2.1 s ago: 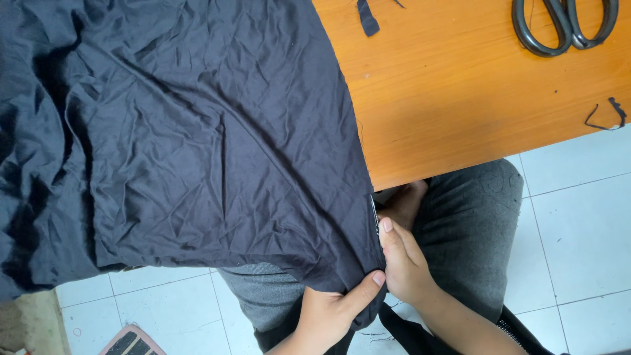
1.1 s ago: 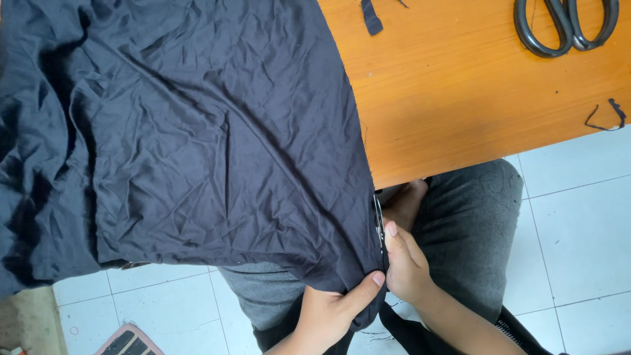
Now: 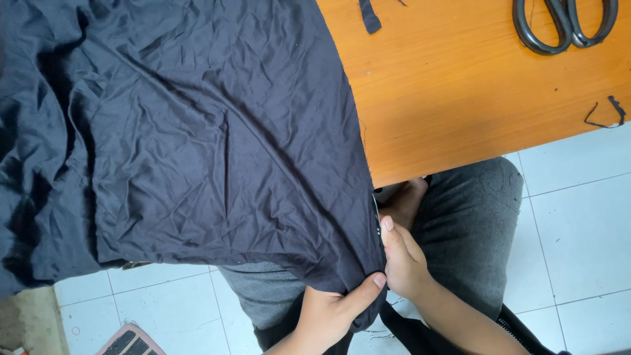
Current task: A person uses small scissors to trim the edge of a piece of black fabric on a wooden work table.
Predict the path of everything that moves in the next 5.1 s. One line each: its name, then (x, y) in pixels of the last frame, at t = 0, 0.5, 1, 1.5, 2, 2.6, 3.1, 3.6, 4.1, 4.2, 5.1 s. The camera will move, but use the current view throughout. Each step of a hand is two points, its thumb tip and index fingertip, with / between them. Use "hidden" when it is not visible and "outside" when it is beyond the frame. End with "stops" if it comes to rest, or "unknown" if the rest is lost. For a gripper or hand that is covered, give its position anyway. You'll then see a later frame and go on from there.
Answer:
small thread snips: (380, 231) (377, 227) (378, 226) (377, 224) (376, 220) stops
left hand: (378, 277)/(372, 245) (377, 276)/(370, 241) (379, 277)/(369, 239) (377, 277)/(369, 243) (376, 276)/(368, 241) (377, 276)/(369, 240) (376, 277)/(368, 241) (378, 282)/(373, 249) (379, 288)/(376, 253) (378, 289)/(377, 254) (382, 292)/(374, 251)
right hand: (388, 217)/(353, 224) (385, 213)/(343, 214) (386, 212)/(351, 220) (386, 209)/(348, 217) (384, 207)/(350, 218) (381, 205)/(345, 215) (380, 202)/(344, 211) (382, 206)/(344, 207) (383, 207)/(346, 211) (383, 208)/(346, 213) (382, 205)/(339, 199)

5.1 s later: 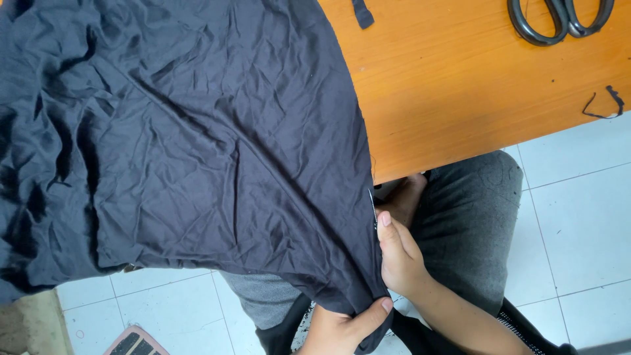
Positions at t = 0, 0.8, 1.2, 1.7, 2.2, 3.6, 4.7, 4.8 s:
large black fabric piece: (192, 153) (194, 155) (195, 155) (186, 145) (178, 136) (173, 145) (165, 142) (166, 147)
small thread snips: (377, 225) (376, 223) (375, 222) (369, 225) (372, 225) (375, 232) (431, 201) (436, 201)
left hand: (387, 299)/(378, 257) (389, 305)/(379, 264) (390, 308)/(377, 261) (312, 301)/(294, 295) (262, 236)/(185, 186) (347, 261)/(351, 258) (342, 211)/(333, 172) (343, 180)/(335, 128)
right hand: (385, 212)/(342, 206) (383, 211)/(344, 214) (383, 212)/(341, 210) (378, 211)/(368, 250) (384, 213)/(370, 245) (384, 212)/(372, 243) (389, 199)/(411, 216) (394, 198)/(413, 218)

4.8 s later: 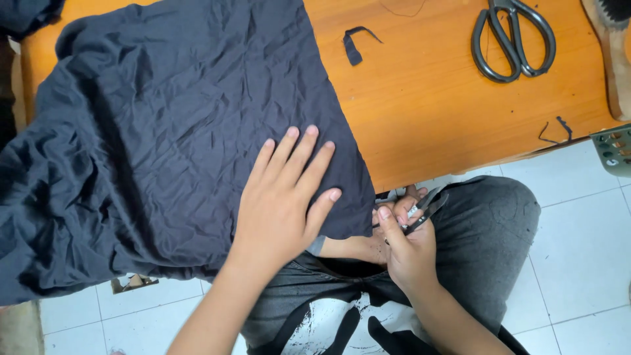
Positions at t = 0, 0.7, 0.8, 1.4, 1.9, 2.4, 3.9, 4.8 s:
large black fabric piece: (187, 158) (160, 127) (160, 125) (154, 101) (179, 102) (180, 104) (205, 75) (202, 81)
small thread snips: (420, 213) (504, 176) (497, 158) (415, 106) (438, 215) (402, 235) (416, 222) (416, 222)
thin black fabric scrap: hidden (458, 144) (456, 125) (369, 121) (409, 118) stops
left hand: (337, 190)/(332, 146) (310, 81)/(304, 23) (308, 78)/(302, 21) (350, 136)/(330, 48) (375, 203)/(370, 116) (380, 193)/(363, 111) (377, 184)/(392, 139) (366, 182)/(370, 170)
right hand: (384, 210)/(401, 228) (451, 159)/(486, 180) (450, 142)/(482, 166) (379, 117)/(415, 110) (448, 226)/(414, 232) (407, 231)/(388, 252) (414, 204)/(406, 233) (412, 203)/(404, 230)

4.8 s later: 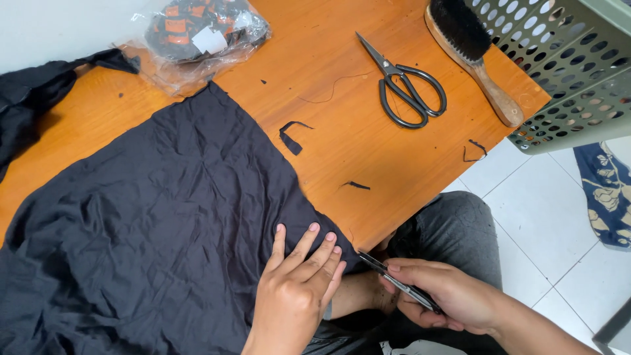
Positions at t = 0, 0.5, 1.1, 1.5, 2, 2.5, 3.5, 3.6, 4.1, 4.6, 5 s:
large black fabric piece: (163, 237) (164, 239) (163, 237) (162, 238) (163, 237) (161, 237) (158, 239) (159, 239) (159, 238) (160, 247) (156, 254)
small thread snips: (399, 283) (386, 284) (379, 283) (378, 282) (378, 282) (377, 280) (374, 274) (374, 275) (374, 276) (378, 284) (378, 284)
left hand: (343, 264)/(342, 253) (357, 278)/(337, 236) (345, 266)/(328, 227) (342, 266)/(323, 220) (342, 266)/(316, 216) (344, 267)/(312, 213) (344, 268)/(311, 213) (344, 268)/(311, 213) (345, 267)/(309, 213) (341, 283)/(308, 226) (334, 253)/(297, 214)
right hand: (389, 267)/(393, 294) (380, 265)/(378, 299) (378, 265)/(378, 300) (378, 267)/(378, 299) (377, 267)/(381, 298) (376, 265)/(381, 295) (372, 259)/(380, 292) (374, 259)/(380, 292) (374, 262)/(381, 293) (379, 270)/(384, 304) (375, 269)/(382, 304)

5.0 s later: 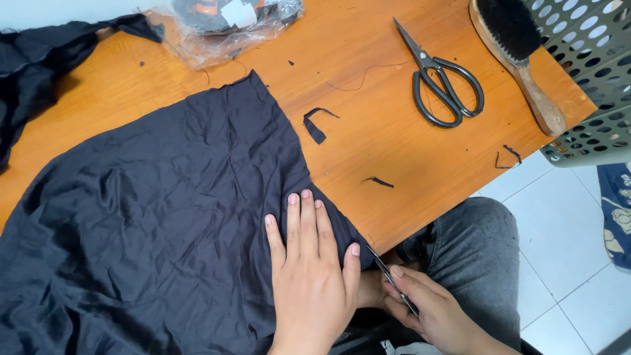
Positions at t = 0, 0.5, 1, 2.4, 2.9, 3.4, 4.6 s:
small thread snips: (393, 281) (393, 279) (392, 281) (389, 280) (388, 278) (387, 276) (383, 271)
left hand: (355, 245)/(320, 200) (352, 244)/(312, 195) stops
right hand: (393, 266)/(396, 302) (393, 266)/(382, 292) (391, 269)/(392, 301) (387, 267)/(390, 302) (387, 268)/(390, 301) (387, 266)/(391, 296) (379, 257)/(390, 289)

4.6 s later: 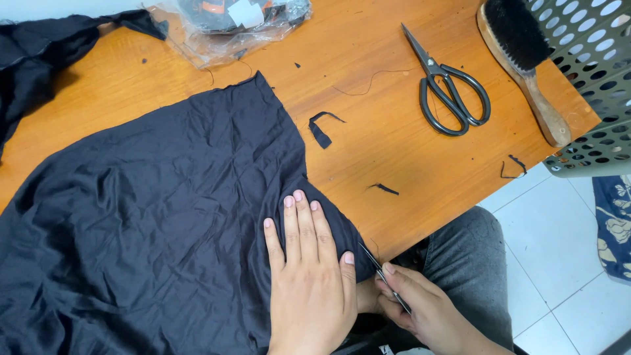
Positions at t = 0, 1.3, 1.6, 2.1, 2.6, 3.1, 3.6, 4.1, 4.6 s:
large black fabric piece: hidden (174, 227) (174, 226) (167, 238) (163, 274) (171, 294) (172, 269) (168, 252) (173, 241)
small thread snips: (386, 279) (383, 276) (382, 276) (378, 276) (446, 261) (444, 279) (453, 278) (419, 305) (418, 297)
small black fabric trimming: hidden hidden hidden hidden (388, 291) (397, 302) (421, 299) hidden hidden
right hand: (383, 265)/(394, 298) (378, 257)/(390, 300) (378, 259)/(392, 299) (376, 257)/(389, 294) (422, 266)/(417, 281) (400, 281)/(426, 294) (469, 269)/(436, 288) (416, 290)/(409, 322) (417, 279)/(413, 318)

